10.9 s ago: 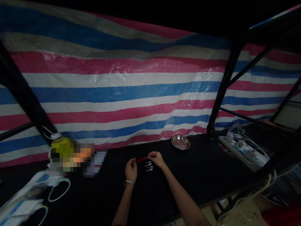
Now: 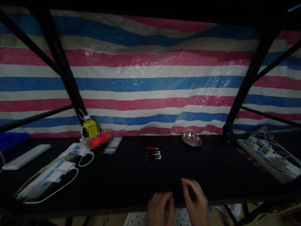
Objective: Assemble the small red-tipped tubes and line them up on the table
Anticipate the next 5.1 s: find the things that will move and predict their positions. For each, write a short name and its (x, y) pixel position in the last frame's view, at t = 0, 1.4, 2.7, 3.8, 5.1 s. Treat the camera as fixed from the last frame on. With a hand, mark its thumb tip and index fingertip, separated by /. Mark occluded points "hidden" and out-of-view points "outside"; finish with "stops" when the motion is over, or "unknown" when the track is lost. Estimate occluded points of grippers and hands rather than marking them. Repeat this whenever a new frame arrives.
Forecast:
black tube with silver end: (153, 155) hidden (156, 154) (162, 146) (154, 154)
black tube with silver end: (154, 159) (158, 153) (156, 159) stops
right hand: (180, 185)/(178, 180) (160, 151)/(158, 155) (163, 152)/(161, 150) (164, 148)/(164, 150) (165, 150)/(164, 148)

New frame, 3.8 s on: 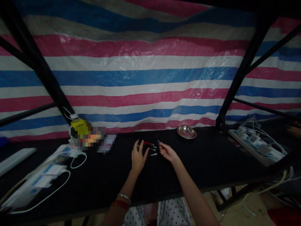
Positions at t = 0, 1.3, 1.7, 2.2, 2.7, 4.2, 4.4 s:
black tube with silver end: (158, 142) (151, 150) (152, 149) (152, 149) (150, 145) (150, 147) (151, 148)
left hand: (148, 149)/(143, 141) (150, 150)/(148, 150) (150, 151)/(148, 151) (149, 150)/(147, 146) (145, 148)/(143, 142) (148, 150)/(150, 147) (150, 151)/(152, 146)
right hand: (160, 143)/(160, 146) (161, 145)/(160, 143) (157, 149)/(158, 142) (156, 151)/(155, 148) (157, 145)/(156, 143) (155, 147)/(154, 146) (156, 146)/(154, 145)

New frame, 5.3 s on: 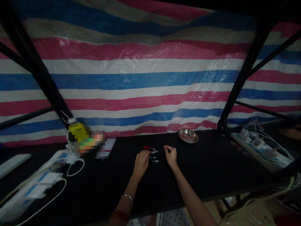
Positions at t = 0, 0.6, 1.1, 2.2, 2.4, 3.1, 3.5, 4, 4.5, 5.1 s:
black tube with silver end: (152, 152) (152, 152) (153, 151) (166, 139) (165, 139) (153, 151) (149, 149) (152, 152) stops
left hand: (148, 155)/(152, 153) (147, 157)/(153, 153) (147, 156)/(152, 151) (145, 153)/(144, 145) (146, 153)/(144, 145) (148, 154)/(150, 151) (144, 152)/(146, 148) (145, 154)/(149, 149) (145, 155)/(150, 151) (145, 151)/(147, 150)
right hand: (165, 147)/(163, 147) (163, 150)/(162, 148) (158, 153)/(157, 150) (169, 144)/(169, 144) (168, 145)/(168, 143) (158, 151)/(157, 150) (164, 149)/(161, 146) (169, 148)/(177, 145) (159, 149)/(160, 144) (156, 147)/(155, 145)

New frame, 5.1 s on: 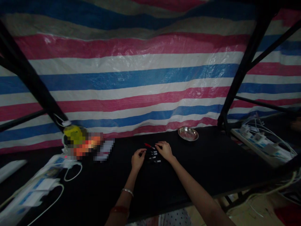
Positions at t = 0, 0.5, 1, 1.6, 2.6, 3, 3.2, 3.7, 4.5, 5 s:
red tube with silver end: (149, 146) (149, 145) (153, 138) (150, 139) (154, 141) (152, 142) (151, 141) (149, 144) (148, 147) (150, 148)
left hand: (145, 152)/(147, 150) (139, 143)/(141, 143) (146, 139)/(147, 137) (148, 142)/(151, 137) (152, 144)/(154, 140) (150, 143)/(153, 140) (150, 143)/(152, 140) (147, 146)/(149, 144) (146, 148)/(148, 146) (146, 147)/(150, 147)
right hand: (156, 146)/(155, 144) (155, 146)/(155, 146) (162, 139)/(161, 139) (158, 144)/(157, 143) (159, 145)/(158, 147) (156, 145)/(159, 150) (158, 144)/(159, 150) (168, 140)/(165, 145) (161, 145)/(162, 147) (163, 141)/(164, 145)

